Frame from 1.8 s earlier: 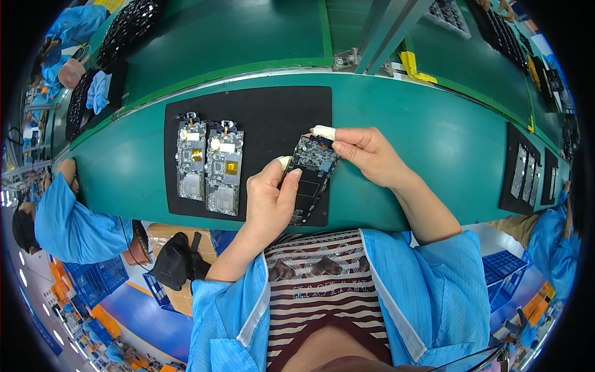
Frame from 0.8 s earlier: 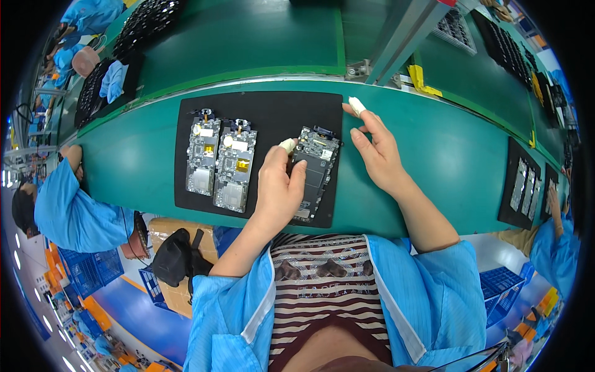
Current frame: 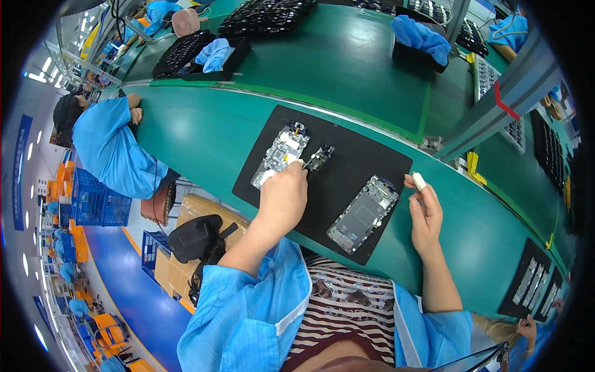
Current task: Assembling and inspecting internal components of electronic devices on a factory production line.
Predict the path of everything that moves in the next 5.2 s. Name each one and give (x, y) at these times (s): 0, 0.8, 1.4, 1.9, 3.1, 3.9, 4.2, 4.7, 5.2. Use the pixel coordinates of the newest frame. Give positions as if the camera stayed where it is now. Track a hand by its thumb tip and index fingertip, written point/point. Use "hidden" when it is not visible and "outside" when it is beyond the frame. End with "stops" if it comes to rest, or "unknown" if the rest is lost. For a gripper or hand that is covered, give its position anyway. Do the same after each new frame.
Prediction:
circuit board: (363, 215) (363, 215) (363, 215) (363, 215) (363, 215) (363, 215) (380, 220) (457, 241) (459, 244)
circuit board: (311, 166) (355, 233) (350, 230) (352, 227) (345, 223) (320, 181) (338, 190) (418, 230) (420, 230)
circuit board: (280, 155) (280, 155) (280, 155) (280, 155) (280, 155) (280, 155) (294, 166) (380, 205) (371, 180)
black mat: (325, 183) (325, 183) (325, 183) (325, 183) (325, 183) (325, 183) (335, 189) (407, 216) (408, 219)
left hand: (305, 174)/(295, 178) (353, 224)/(359, 221) (349, 218)/(355, 217) (348, 215)/(348, 217) (339, 219)/(336, 219) (279, 148)/(263, 133) (281, 157)/(266, 145) (384, 223)/(367, 191) (359, 195)/(359, 186)
right hand: (412, 199)/(415, 174) (396, 205)/(374, 204) (391, 209)/(375, 201) (395, 211)/(380, 190) (380, 225)/(371, 213) (404, 200)/(417, 173) (417, 197)/(431, 170) (423, 210)/(436, 178) (421, 203)/(429, 178)

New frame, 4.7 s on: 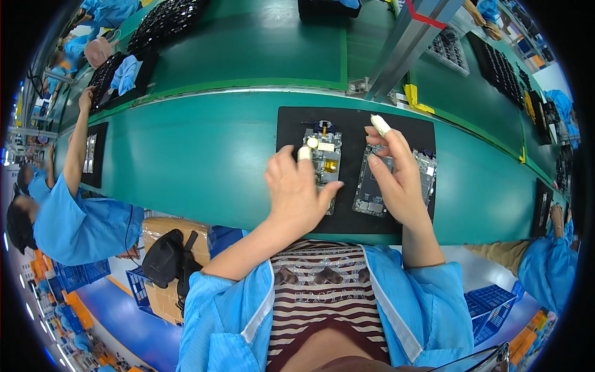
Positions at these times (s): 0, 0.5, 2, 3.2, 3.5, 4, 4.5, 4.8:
circuit board: (420, 181) (423, 184) (423, 184) (423, 184) (423, 184) (435, 210) (476, 211) (498, 218)
circuit board: (374, 181) (375, 181) (375, 181) (375, 181) (375, 181) (402, 190) (456, 200) (486, 203)
circuit board: (324, 167) (306, 144) (327, 190) (324, 177) (320, 174) (365, 159) (433, 185) (472, 181)
black mat: (357, 170) (359, 173) (359, 173) (359, 173) (359, 173) (382, 180) (442, 189) (477, 194)
left hand: (335, 184)/(306, 157) (298, 164)/(295, 154) (317, 183)/(311, 186) (322, 164)/(323, 153) (310, 179)/(293, 149) (338, 164)/(321, 147) (374, 173)/(380, 169) (370, 174)/(377, 173)
right hand: (370, 159)/(375, 122) (368, 152)/(368, 125) (352, 166)/(338, 154) (363, 155)/(359, 132) (369, 150)/(369, 124) (347, 195)/(344, 168) (402, 192)/(401, 168) (449, 179)/(452, 162)

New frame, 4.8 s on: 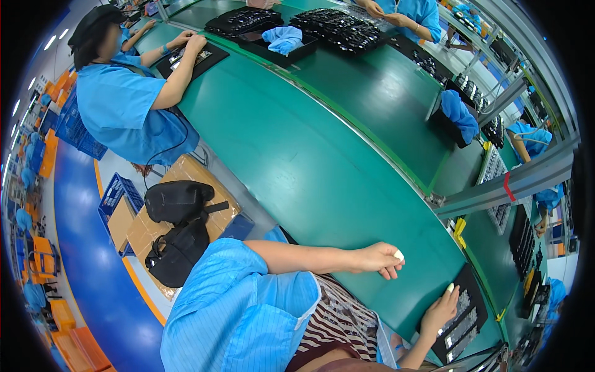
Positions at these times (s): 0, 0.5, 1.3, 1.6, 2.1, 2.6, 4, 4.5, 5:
circuit board: (462, 343) (480, 336) (486, 343) stops
circuit board: (460, 328) (473, 329) (480, 336) stops
circuit board: (456, 310) hidden hidden hidden hidden hidden hidden (476, 333) (476, 333)
black mat: (456, 320) (472, 326) (475, 333) stops
left hand: (399, 261)/(402, 264) (397, 268)/(398, 273) (399, 264)/(398, 272) (398, 261)/(396, 270) (396, 262)/(394, 272) (397, 261)/(396, 269) (392, 268)/(396, 270) (310, 321)/(335, 332) outside
right hand: (441, 301)/(450, 289) (465, 322)/(472, 309) (413, 242)/(412, 221) (398, 230)/(394, 213) (397, 230)/(392, 217) (396, 232)/(391, 217) (396, 232)/(391, 219) stops

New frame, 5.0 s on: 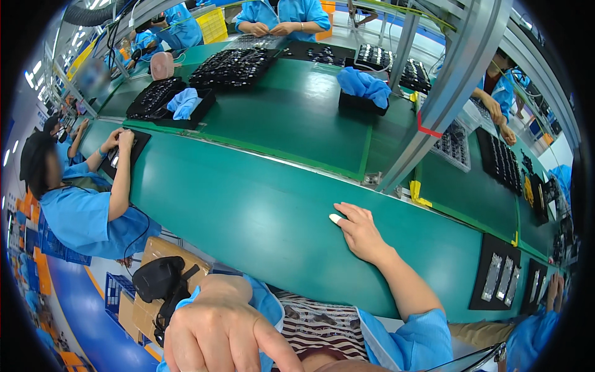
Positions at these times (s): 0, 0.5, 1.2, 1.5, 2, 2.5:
left hand: outside outside outside outside outside (274, 340)/(295, 326)

